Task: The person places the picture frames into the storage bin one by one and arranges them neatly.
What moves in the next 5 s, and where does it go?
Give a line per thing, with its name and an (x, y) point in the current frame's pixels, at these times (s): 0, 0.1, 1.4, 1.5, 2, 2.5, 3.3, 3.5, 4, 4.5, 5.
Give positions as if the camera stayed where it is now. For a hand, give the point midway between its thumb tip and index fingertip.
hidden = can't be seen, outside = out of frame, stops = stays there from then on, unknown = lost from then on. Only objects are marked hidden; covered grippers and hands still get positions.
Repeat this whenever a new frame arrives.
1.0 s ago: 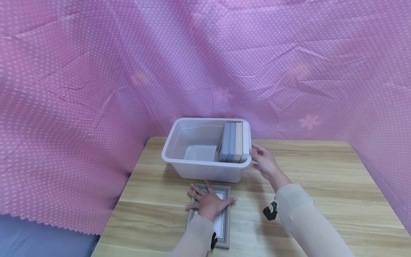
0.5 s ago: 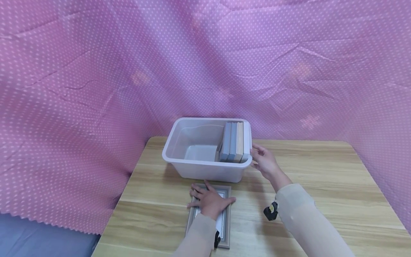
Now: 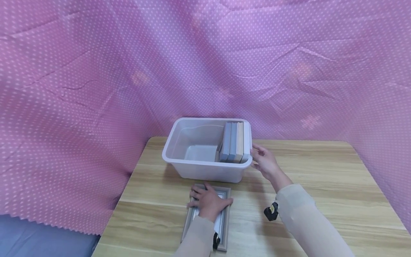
gray picture frame: (207, 216) (206, 217) (201, 205) (200, 204) (198, 197) (187, 187) (161, 160) (159, 155) (162, 141) (177, 128) (189, 128)
left hand: (215, 190) (214, 190) (205, 179) (204, 179) (197, 180) (185, 176) (159, 157) (157, 153) (160, 140) (179, 129) (190, 131)

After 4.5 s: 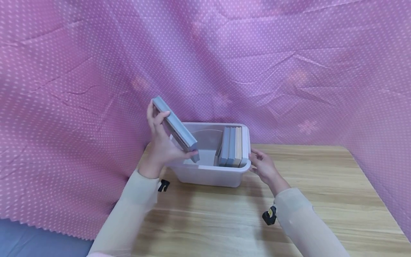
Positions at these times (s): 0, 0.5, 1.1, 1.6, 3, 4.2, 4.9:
gray picture frame: (177, 131) (189, 131) (201, 139) (207, 142) (212, 145) (216, 146) hidden
left hand: (180, 132) (190, 134) (201, 141) (206, 145) (211, 149) (215, 152) unknown

